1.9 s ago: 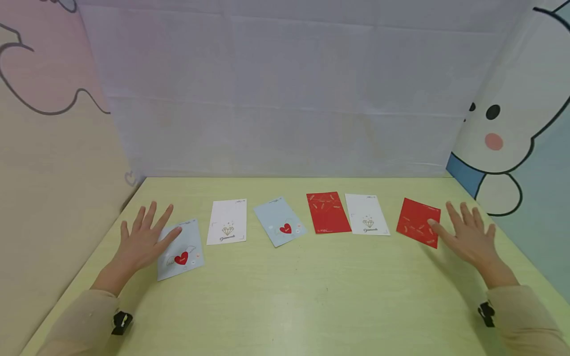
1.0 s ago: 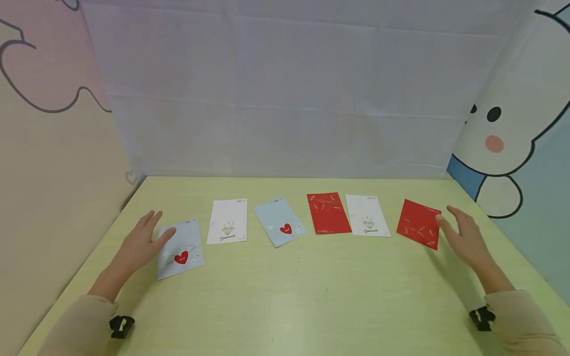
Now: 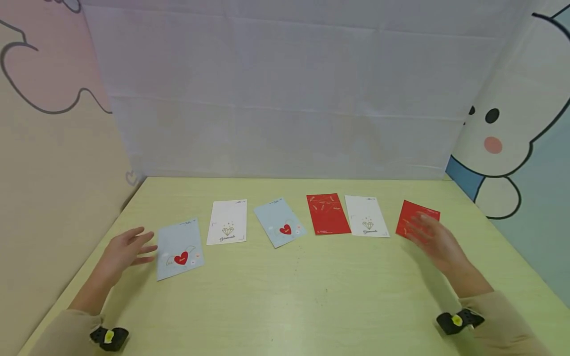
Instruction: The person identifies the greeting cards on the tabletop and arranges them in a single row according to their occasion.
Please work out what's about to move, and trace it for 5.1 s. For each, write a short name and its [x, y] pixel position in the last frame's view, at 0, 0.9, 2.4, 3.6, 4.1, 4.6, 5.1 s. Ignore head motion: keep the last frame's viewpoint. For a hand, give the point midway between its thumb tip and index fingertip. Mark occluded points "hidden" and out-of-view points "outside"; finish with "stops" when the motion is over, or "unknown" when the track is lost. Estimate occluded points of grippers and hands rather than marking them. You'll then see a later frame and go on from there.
left hand: [145, 231] [146, 242] [151, 245] [153, 242] [152, 241] [153, 246] [156, 247]
right hand: [418, 215] [354, 222] [271, 235] [205, 247] [202, 247] stops

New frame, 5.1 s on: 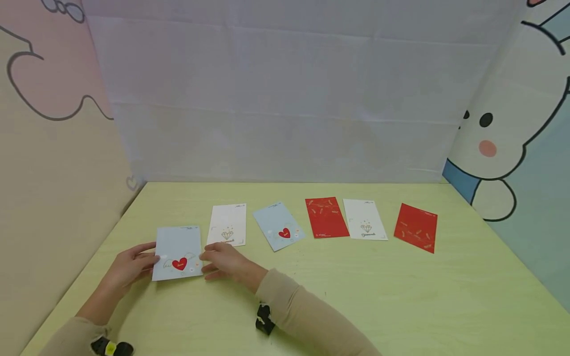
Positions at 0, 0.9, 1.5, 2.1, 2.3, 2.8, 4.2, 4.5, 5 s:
light blue greeting card with red heart: [178, 253] [194, 265] [189, 281] [185, 283] [184, 283] [186, 285] stops
left hand: [156, 251] [172, 257] [170, 273] [169, 275] [169, 275] [169, 275] [192, 241] [217, 240] [239, 235]
right hand: [200, 254] [214, 262] [210, 276] [208, 278] [207, 277] [207, 276] [248, 244] [265, 235] [284, 222]

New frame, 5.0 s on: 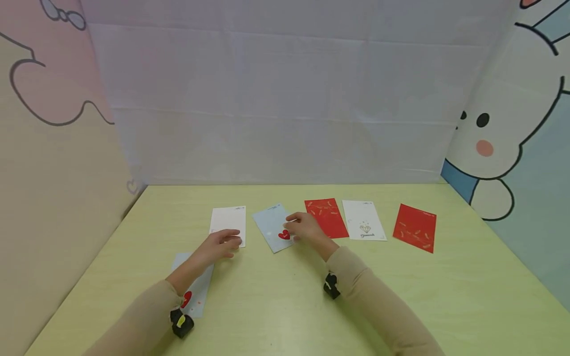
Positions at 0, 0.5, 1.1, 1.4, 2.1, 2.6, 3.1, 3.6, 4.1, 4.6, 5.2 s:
light blue greeting card with red heart: [278, 228] [278, 228] [276, 228] [275, 230] [278, 229] [280, 227] [277, 229] [268, 236] [260, 249] [254, 259] [245, 271]
left hand: [238, 237] [252, 230] [255, 225] [255, 223] [260, 224] [264, 225] [256, 223] [248, 230] [239, 241] [234, 250] [225, 260]
right hand: [283, 223] [293, 216] [293, 215] [292, 217] [292, 219] [292, 220] [290, 222] [284, 227] [278, 239] [272, 250] [264, 260]

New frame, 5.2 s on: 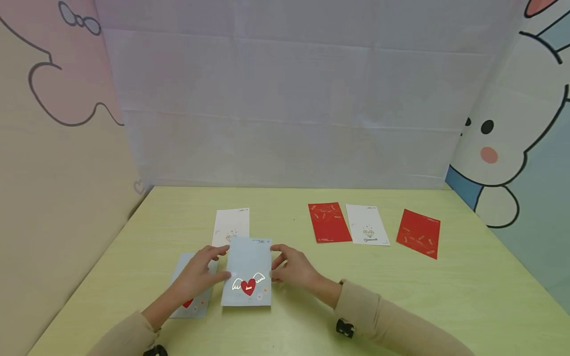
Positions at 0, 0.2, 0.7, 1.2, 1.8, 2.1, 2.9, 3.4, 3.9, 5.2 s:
light blue greeting card with red heart: [248, 271] [243, 275] [237, 280] [237, 281] stops
left hand: [229, 260] [224, 264] [219, 268] [219, 272] [218, 276] [218, 275] [218, 274] [212, 250] [209, 227] [212, 225]
right hand: [268, 261] [263, 264] [258, 268] [257, 270] [255, 273] [255, 272] [254, 271] [263, 251] [270, 229] [253, 227]

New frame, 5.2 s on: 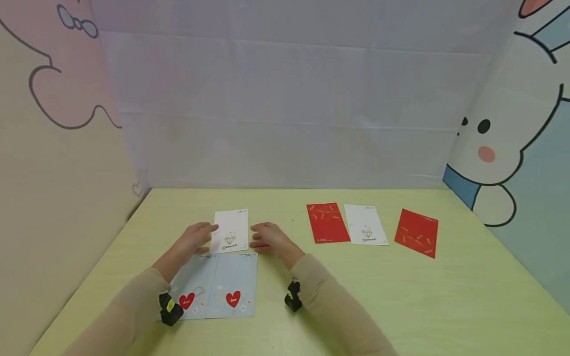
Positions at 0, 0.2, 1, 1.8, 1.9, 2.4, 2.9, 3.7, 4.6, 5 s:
white greeting card with gold diamond: [231, 230] [231, 230] [231, 229] [248, 225] [250, 226] [261, 230] [274, 239] [289, 252] [293, 270] [293, 277]
left hand: [211, 227] [212, 227] [211, 227] [229, 223] [231, 223] [242, 227] [255, 236] [268, 248] [273, 268] [273, 275]
right hand: [252, 229] [252, 229] [253, 229] [263, 230] [265, 230] [277, 233] [290, 237] [305, 247] [310, 264] [309, 270]

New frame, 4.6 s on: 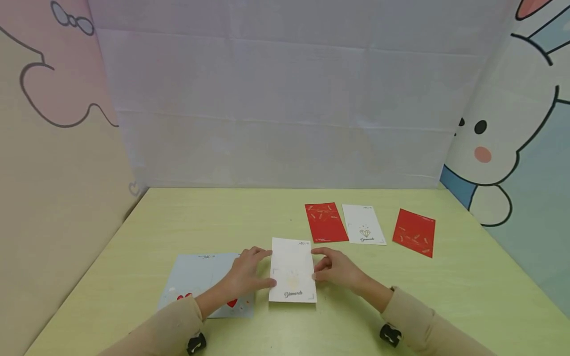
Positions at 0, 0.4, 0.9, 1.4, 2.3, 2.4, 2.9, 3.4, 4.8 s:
white greeting card with gold diamond: [292, 270] [291, 279] [289, 283] [288, 281] stops
left hand: [272, 268] [272, 275] [270, 282] [268, 284] [276, 272] [280, 267] [295, 239] [313, 228] [353, 232]
right hand: [309, 264] [308, 270] [306, 273] [303, 273] [309, 264] [313, 260] [348, 236] [380, 220] [391, 225]

